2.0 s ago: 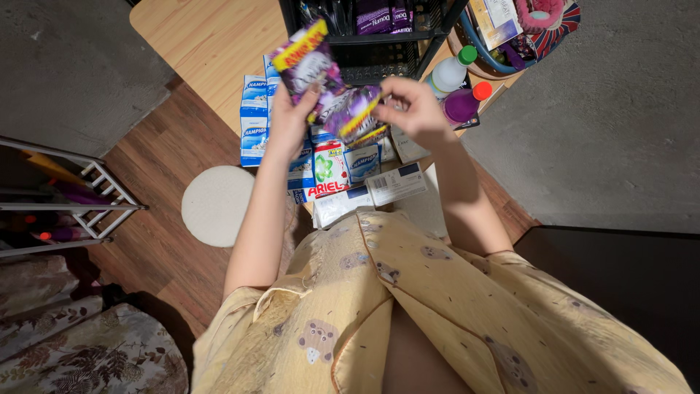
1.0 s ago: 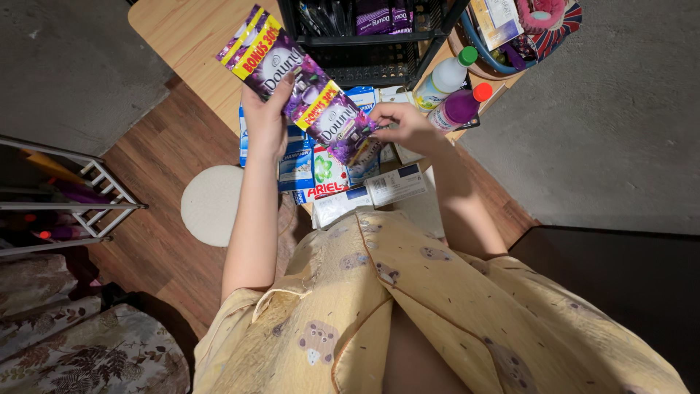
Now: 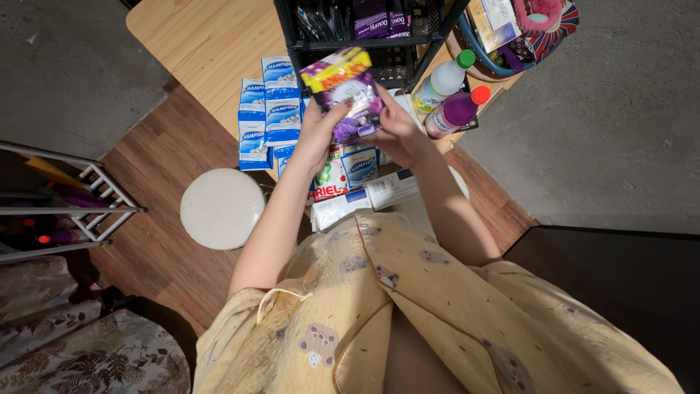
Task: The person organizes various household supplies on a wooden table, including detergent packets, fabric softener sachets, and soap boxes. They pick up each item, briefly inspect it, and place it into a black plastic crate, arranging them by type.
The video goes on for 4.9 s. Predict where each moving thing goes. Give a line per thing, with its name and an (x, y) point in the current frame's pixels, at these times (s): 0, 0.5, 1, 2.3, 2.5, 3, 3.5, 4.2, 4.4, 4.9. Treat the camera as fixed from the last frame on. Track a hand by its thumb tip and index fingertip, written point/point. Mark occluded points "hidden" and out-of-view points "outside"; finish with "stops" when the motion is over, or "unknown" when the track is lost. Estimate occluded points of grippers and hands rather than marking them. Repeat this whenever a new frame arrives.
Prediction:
purple Downy sachet strip with yellow band: (347, 96) (420, 79) (450, 76) (383, 12) (379, 14) (377, 16) (376, 24) (382, 23) stops
dark purple Downy sachet bundle: (380, 23) (385, 11) (374, 11) (350, 11) (350, 5) (344, 14) (341, 24) (352, 24) stops
blue Champion sachet bundle: (361, 166) (361, 166) (361, 166) (361, 166) (361, 166) (361, 166) (361, 166) (361, 166) (361, 164) (364, 122)
left hand: (346, 103)/(342, 87) (396, 55)/(383, 31) (424, 34)/(423, 30) (364, 42)/(365, 16) (369, 42)/outside (369, 59)/(367, 29) (363, 58)/(364, 13) (342, 102)/(345, 84) (333, 113)/(335, 100) (351, 128)/(345, 102)
right hand: (378, 109)/(367, 83) (426, 92)/(437, 77) (448, 92)/(471, 77) (373, 12)/outside (383, 4)/outside (383, 7)/outside (385, 28)/(392, 6) (366, 121)/(370, 103) (368, 160)/(366, 143) (377, 117)/(378, 113)

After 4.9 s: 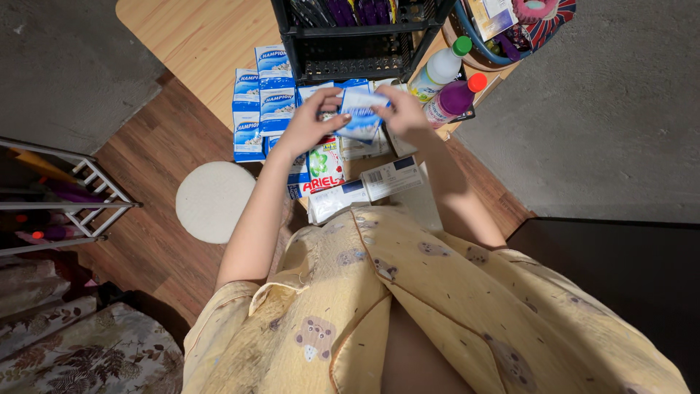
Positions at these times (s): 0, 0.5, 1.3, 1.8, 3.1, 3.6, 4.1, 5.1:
blue Champion sachet bundle: (361, 114) (356, 69) (420, 7) (398, 8) stops
blue Champion sachet bundle: (353, 90) (353, 90) (353, 90) (353, 90) (367, 78) (366, 89) (375, 96) (411, 2)
left hand: (347, 119)/(342, 93) (354, 88)/(350, 75) (358, 75)/(353, 67) (331, 80)/(329, 70) (331, 94)/(350, 113) (334, 74)/(355, 73) (367, 89)/(369, 85) (352, 86)/(355, 78)
right hand: (374, 108)/(375, 104) (371, 99)/(364, 84) (417, 7)/outside (396, 15)/outside (374, 87)/(381, 72) (385, 88)/(390, 75) (386, 105)/(380, 89) (412, 6)/outside

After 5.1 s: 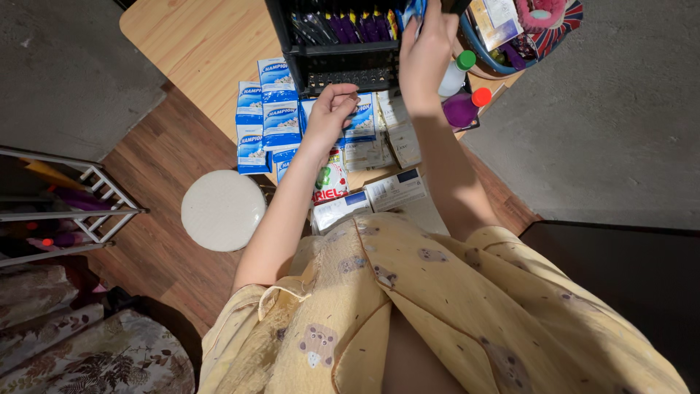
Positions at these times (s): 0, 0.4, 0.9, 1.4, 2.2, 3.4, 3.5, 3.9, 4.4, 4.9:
white Dove soap box: (395, 189) (395, 189) (395, 189) (388, 193) (379, 137) (320, 71) (316, 71) stops
white Dove soap box: (341, 210) (341, 210) (341, 210) (341, 210) (353, 209) (341, 189) (339, 184) (334, 142) (350, 124) (374, 155)
left hand: (354, 99)/(357, 90) (348, 99)/(350, 90) (333, 120)/(334, 110) (340, 176)/(334, 164) (347, 216)/(362, 186) (354, 196)/(348, 162) (347, 187)/(338, 150) (306, 132)/(296, 113) (320, 104)/(335, 103) (378, 141)/(379, 113)
right hand: (414, 19)/outside (413, 6)/outside (383, 117)/(382, 87) (406, 217)/(390, 172) (392, 136)/(408, 124) (335, 55)/(338, 55) (328, 54)/(333, 67) (338, 61)/(338, 71) (382, 125)/(367, 128) (407, 153)/(391, 118)

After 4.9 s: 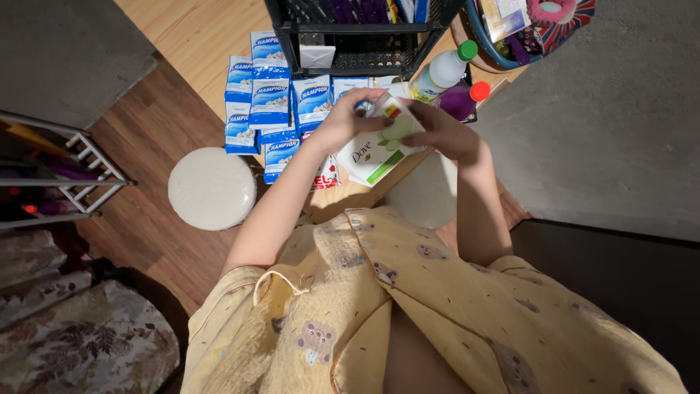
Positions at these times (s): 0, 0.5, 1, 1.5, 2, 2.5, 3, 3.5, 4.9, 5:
white Dove soap box: (378, 140) (389, 90) (381, 75) (360, 54) stops
red and white Ariel detergent packets: (326, 174) (326, 174) (326, 174) (326, 174) (326, 174) (326, 174) (317, 157) (321, 157) (336, 166) (338, 166)
blue Champion sachet bundle: (280, 156) (280, 156) (280, 156) (280, 156) (280, 156) (280, 156) (288, 145) (294, 142) stops
left hand: (382, 126)/(385, 98) (388, 103)/(362, 76) (364, 75)/(346, 45) (320, 87)/(314, 71) (291, 105)/(282, 89) (295, 140)/(260, 114) (303, 151)/(255, 117) (317, 159)/(269, 135) stops
right hand: (411, 140)/(397, 104) (389, 127)/(422, 96) (396, 83)/(411, 76) (368, 39)/(384, 44) (358, 70)/(369, 59) (347, 155)/(353, 154) (338, 162)/(342, 163) (327, 157)/(337, 168) (356, 144)/(363, 152) (360, 144)/(365, 151)

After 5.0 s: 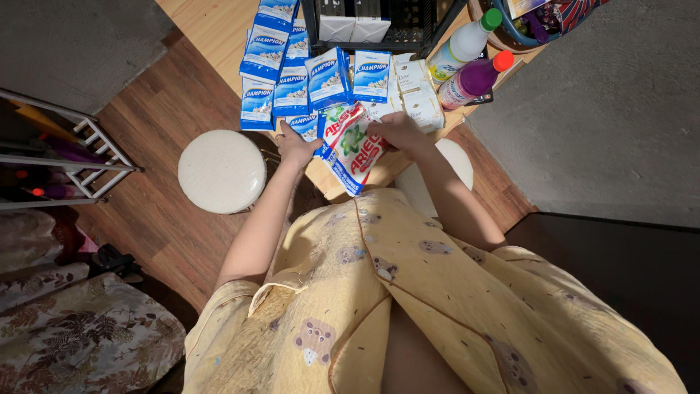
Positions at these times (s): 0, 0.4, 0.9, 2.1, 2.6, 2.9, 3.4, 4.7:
red and white Ariel detergent packets: (352, 147) (368, 150) (383, 106) (392, 67) (384, 71) (389, 80) (367, 94) (409, 79)
blue Champion sachet bundle: (303, 126) (309, 132) (328, 159) stops
left hand: (322, 143)/(277, 121) (328, 142)/(283, 123) (309, 101)/(339, 134) (323, 104)/(332, 78) (346, 143)/(355, 107) (350, 147)/(359, 117) (303, 81)/(334, 79) (366, 92)/(364, 83)
right hand: (369, 130)/(374, 138) (381, 127)/(393, 135) (424, 102)/(413, 90) (418, 54)/(420, 25) (408, 49)/(413, 16) (409, 67)/(401, 41) (383, 114)/(374, 89) (422, 74)/(411, 74)

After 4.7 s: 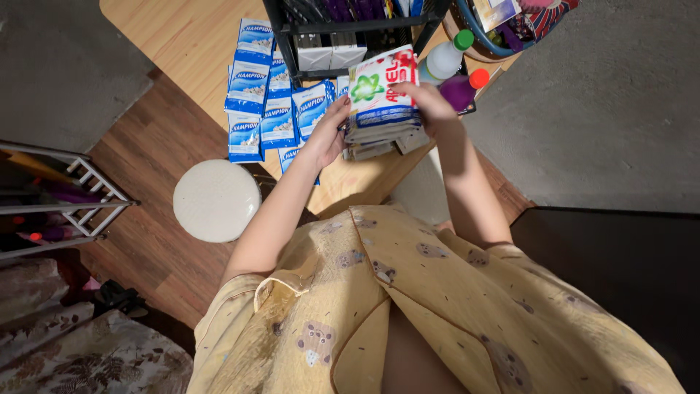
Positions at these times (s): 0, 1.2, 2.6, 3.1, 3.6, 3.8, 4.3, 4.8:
red and white Ariel detergent packets: (383, 93) (394, 65) (385, 52) (381, 41) (379, 45) (380, 44) (378, 51) (383, 51)
left hand: (346, 107)/(345, 99) (377, 86)/(379, 76) (357, 87)/(363, 59) (356, 93)/(364, 60) (357, 97)/(361, 61) (356, 100)/(360, 64) (353, 102)/(356, 67) (310, 115)/(309, 99)
right hand: (396, 86)/(387, 87) (386, 108)/(402, 55) (379, 80)/(388, 43) (371, 51)/(387, 22) (372, 61)/(393, 23) (380, 49)/(394, 26) (381, 62)/(392, 29) (350, 104)/(348, 84)

